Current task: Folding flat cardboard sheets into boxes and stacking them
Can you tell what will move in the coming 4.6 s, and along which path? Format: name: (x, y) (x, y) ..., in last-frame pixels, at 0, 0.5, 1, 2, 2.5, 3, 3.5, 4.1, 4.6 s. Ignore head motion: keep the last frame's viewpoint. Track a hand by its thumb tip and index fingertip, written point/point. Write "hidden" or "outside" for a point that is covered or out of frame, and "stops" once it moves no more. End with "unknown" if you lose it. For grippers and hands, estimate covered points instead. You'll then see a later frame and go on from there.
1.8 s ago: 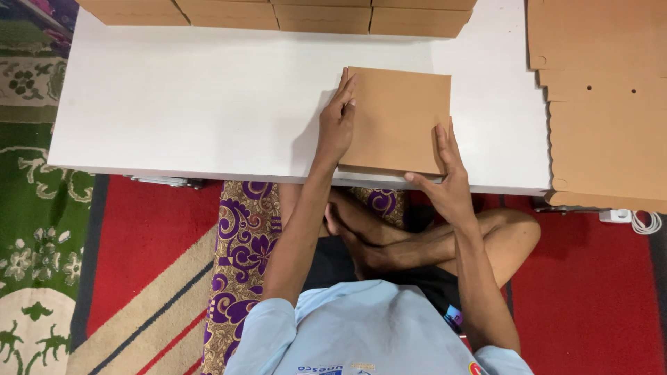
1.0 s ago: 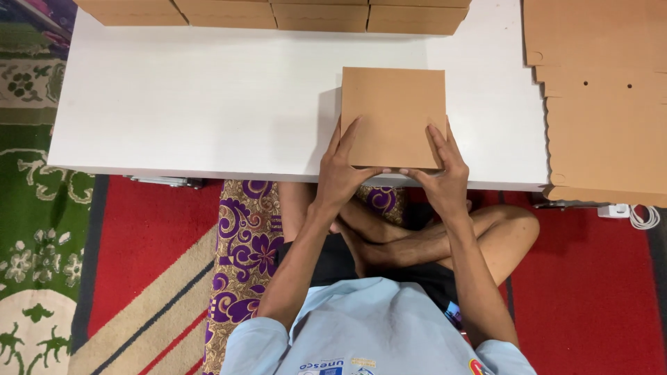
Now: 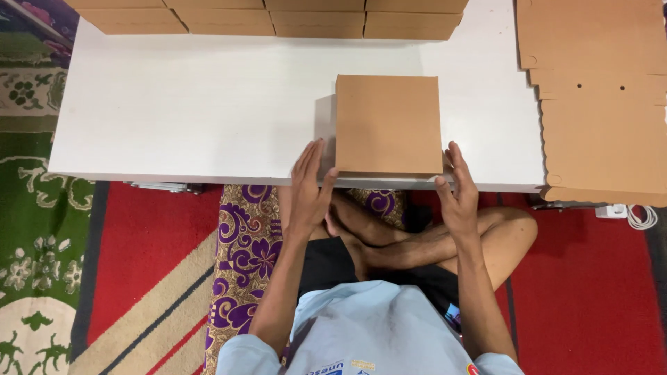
folded brown cardboard box: (388, 124) (423, 60) outside outside outside outside outside hidden hidden
left hand: (337, 168)/(325, 142) (361, 120)/(343, 84) outside outside outside outside outside (382, 133)/(378, 118) (428, 147)/(427, 132)
right hand: (435, 175)/(451, 145) (478, 133)/(493, 102) (528, 26)/(518, 23) outside outside outside outside (439, 137)/(449, 115) (546, 150)/(573, 137)

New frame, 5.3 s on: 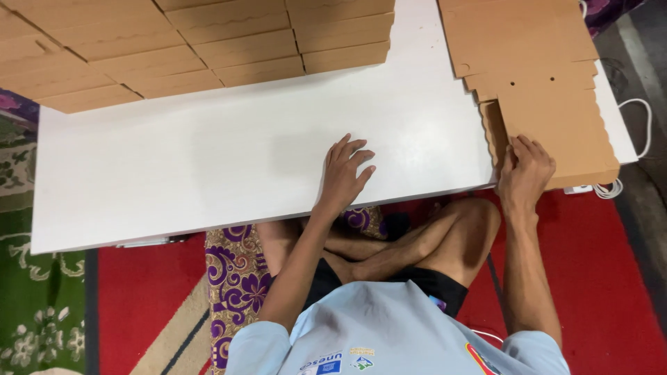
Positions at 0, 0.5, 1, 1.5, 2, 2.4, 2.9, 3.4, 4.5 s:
flat die-cut cardboard sheet: (533, 83) (550, 73) (544, 72) (532, 64) (524, 128) (371, 146) (346, 153) (346, 149) (362, 154)
left hand: (372, 166)/(373, 157) (495, 133)/(490, 111) (506, 65)/(502, 73) (522, 120)/(518, 95) (383, 101)/(398, 97) (231, 132)/(225, 143) (259, 179)/(239, 153) (270, 176)/(252, 157) (270, 254)/(262, 195)
right hand: (514, 148)/(510, 138) (551, 128)/(551, 118) (528, 145)/(539, 129) (659, 162)/(666, 135) outside (542, 73)/(557, 74) (414, 153)/(429, 131) (380, 127)/(398, 99) (381, 181)/(390, 156)

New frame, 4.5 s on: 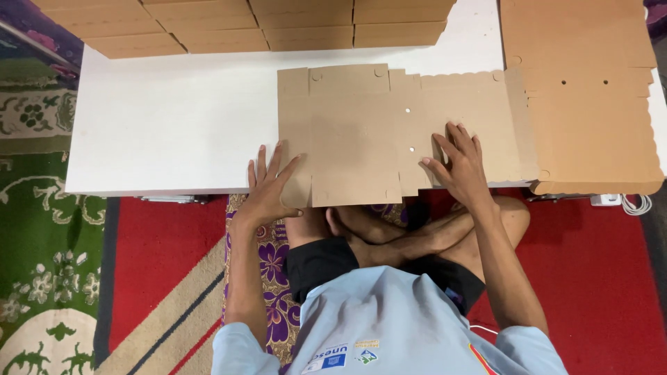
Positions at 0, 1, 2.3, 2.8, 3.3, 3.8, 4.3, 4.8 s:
flat die-cut cardboard sheet: (401, 132) (408, 132) (432, 111) (434, 115) (425, 112) (420, 113) stops
left hand: (303, 217)/(301, 158) (287, 191)/(292, 161) (335, 167)/(321, 171) (330, 160)/(317, 166) (322, 164)/(303, 153) (307, 168)/(306, 160) stops
right hand: (422, 158)/(433, 135) (467, 148)/(480, 134) (359, 161)/(363, 148) (339, 160)/(349, 155) (330, 162)/(332, 159) (314, 168)/(327, 160) (312, 170)/(327, 158) (321, 167)/(328, 159)

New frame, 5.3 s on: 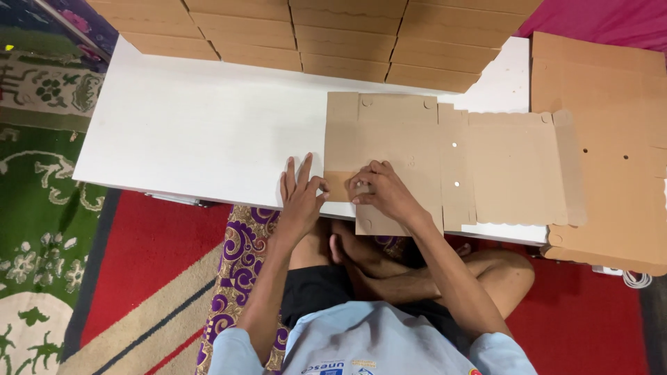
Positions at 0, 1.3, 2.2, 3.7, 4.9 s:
flat die-cut cardboard sheet: (448, 165) (443, 175) (443, 172) (438, 183) (441, 179)
left hand: (329, 196)/(326, 192) (344, 194)/(314, 170) (341, 198)/(309, 166) (311, 197)/(301, 178) (313, 196)/(282, 167)
right hand: (353, 203)/(353, 189) (342, 202)/(339, 174) stops

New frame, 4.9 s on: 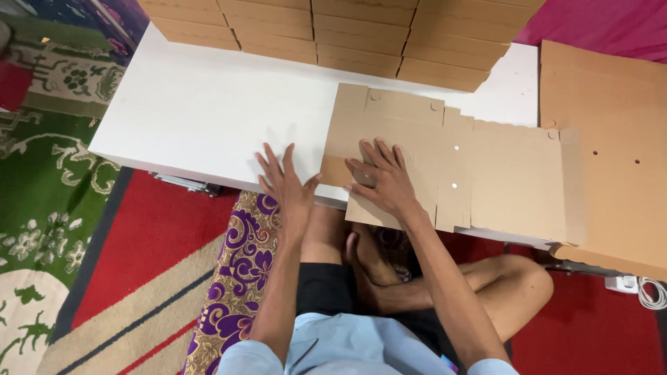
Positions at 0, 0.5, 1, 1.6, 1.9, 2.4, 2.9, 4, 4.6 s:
left hand: (320, 177)/(291, 146) (350, 183)/(326, 150) (339, 179)/(317, 149) (322, 179)/(291, 150) (355, 179)/(328, 145) (320, 181)/(291, 148) (341, 184)/(316, 149) (353, 182)/(329, 149) (319, 175)/(297, 145)

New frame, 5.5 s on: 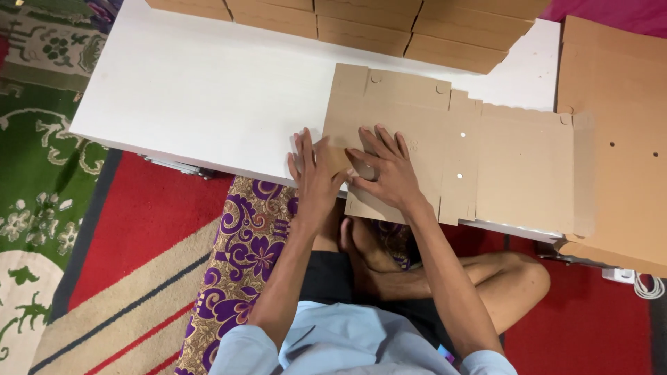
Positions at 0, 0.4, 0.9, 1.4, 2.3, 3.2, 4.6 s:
left hand: (351, 173)/(329, 138) (319, 174)/(291, 140) (345, 173)/(319, 139) (351, 172)/(326, 135) (336, 173)/(305, 137) (317, 169)/(291, 138) (320, 172)/(290, 137)

